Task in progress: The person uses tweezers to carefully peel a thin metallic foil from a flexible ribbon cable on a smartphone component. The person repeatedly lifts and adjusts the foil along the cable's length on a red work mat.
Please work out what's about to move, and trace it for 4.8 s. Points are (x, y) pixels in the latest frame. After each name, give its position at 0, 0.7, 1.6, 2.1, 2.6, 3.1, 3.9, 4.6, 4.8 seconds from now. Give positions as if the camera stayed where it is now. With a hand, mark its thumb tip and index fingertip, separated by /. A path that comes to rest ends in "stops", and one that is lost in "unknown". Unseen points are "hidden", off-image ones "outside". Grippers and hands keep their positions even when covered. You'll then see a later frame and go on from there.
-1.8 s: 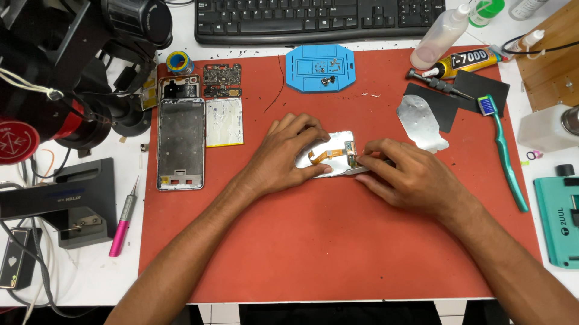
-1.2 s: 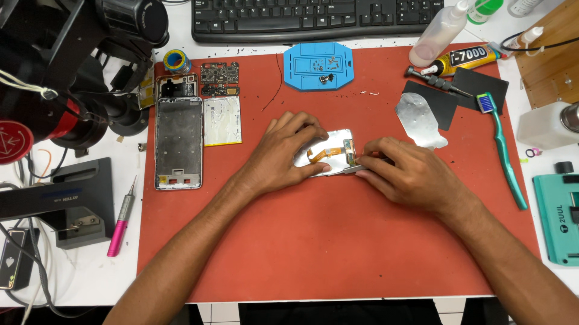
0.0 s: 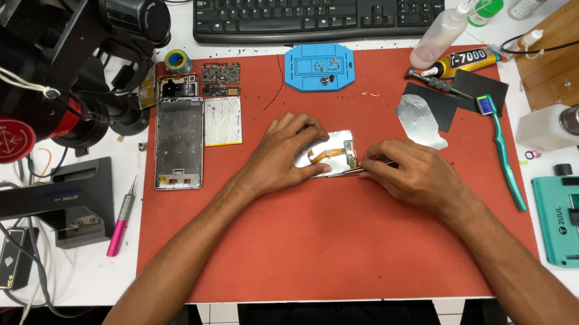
metal tweezers: (388, 163) (388, 164) (386, 164) (386, 158) (399, 167) (397, 179) (385, 171) (383, 166) (381, 163)
left hand: (324, 168)/(327, 141) (324, 169)/(327, 141) (327, 170)/(330, 133) (333, 186)/(340, 132) (357, 187)/(361, 172) (352, 193)/(343, 189) (331, 152)/(328, 152) (267, 108)/(271, 97) (280, 114)/(280, 101)
right hand: (362, 166)/(366, 165) (364, 165)/(367, 167) (360, 168)/(361, 168) (368, 161)/(359, 155) (365, 176)/(381, 179) (358, 190)/(377, 191) (356, 180)/(370, 176) (358, 175)/(356, 158) (363, 164)/(353, 154)

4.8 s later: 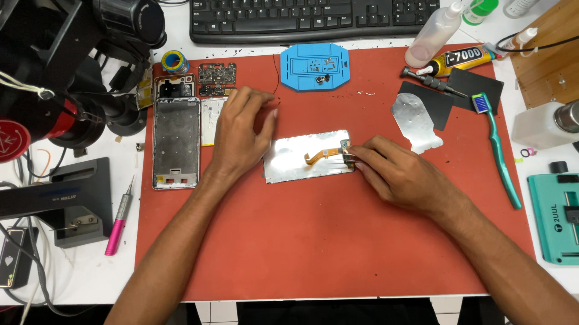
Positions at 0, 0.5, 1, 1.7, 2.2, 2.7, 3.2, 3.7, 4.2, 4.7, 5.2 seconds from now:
silver foil-backed phone display with orange ribbon cable: (308, 156) (307, 156) (309, 156) (309, 156) (309, 156) (308, 157) (307, 156) (307, 156) (307, 157) (308, 154) (320, 154)
metal tweezers: (375, 162) (377, 169) (369, 175) (371, 175) (366, 176) (356, 176) (353, 178) (350, 176) (347, 176) (359, 167) (372, 157)
left hand: (275, 113)/(275, 101) (315, 177)/(326, 133) (312, 174)/(325, 138) (314, 174)/(323, 141) (313, 174)/(322, 142) (313, 174)/(322, 144) (313, 174)/(322, 144) (313, 174)/(322, 145) (312, 175)/(322, 144) (281, 185)/(308, 153) (298, 185)/(323, 165)
right hand: (357, 163)/(347, 153) (353, 171)/(353, 169) (344, 176)/(346, 179) (348, 175)/(348, 178) (341, 176)/(342, 179) (332, 176)/(333, 179) (336, 178)/(328, 180) (331, 180)/(325, 178) (328, 181)/(325, 176) (339, 166)/(342, 169) (355, 165)/(355, 160)

